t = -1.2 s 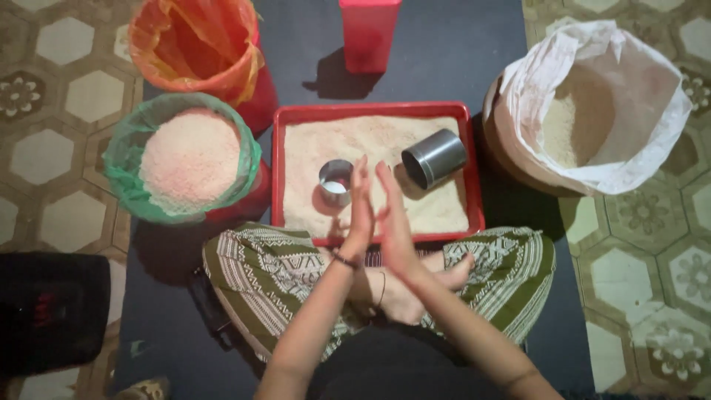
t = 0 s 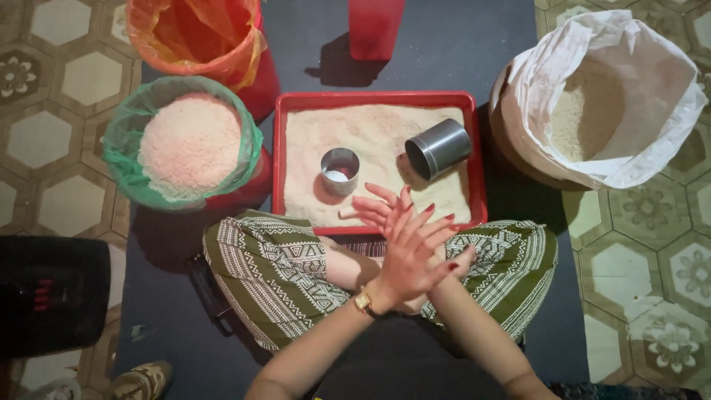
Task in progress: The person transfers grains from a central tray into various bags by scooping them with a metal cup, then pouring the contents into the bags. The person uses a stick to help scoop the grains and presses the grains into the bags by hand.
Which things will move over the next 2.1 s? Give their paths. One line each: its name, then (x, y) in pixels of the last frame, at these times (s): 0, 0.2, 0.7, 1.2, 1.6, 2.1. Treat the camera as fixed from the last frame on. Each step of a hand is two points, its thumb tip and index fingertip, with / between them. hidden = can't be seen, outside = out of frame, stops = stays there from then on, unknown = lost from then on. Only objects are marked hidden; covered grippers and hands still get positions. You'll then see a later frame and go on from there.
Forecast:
left hand: (461, 265)/(457, 226) (423, 257)/(428, 209) (357, 185)/(354, 179) stops
right hand: (417, 211)/(394, 197) (425, 181)/(385, 177) (420, 156)/(446, 124) (420, 168)/(447, 123) stops

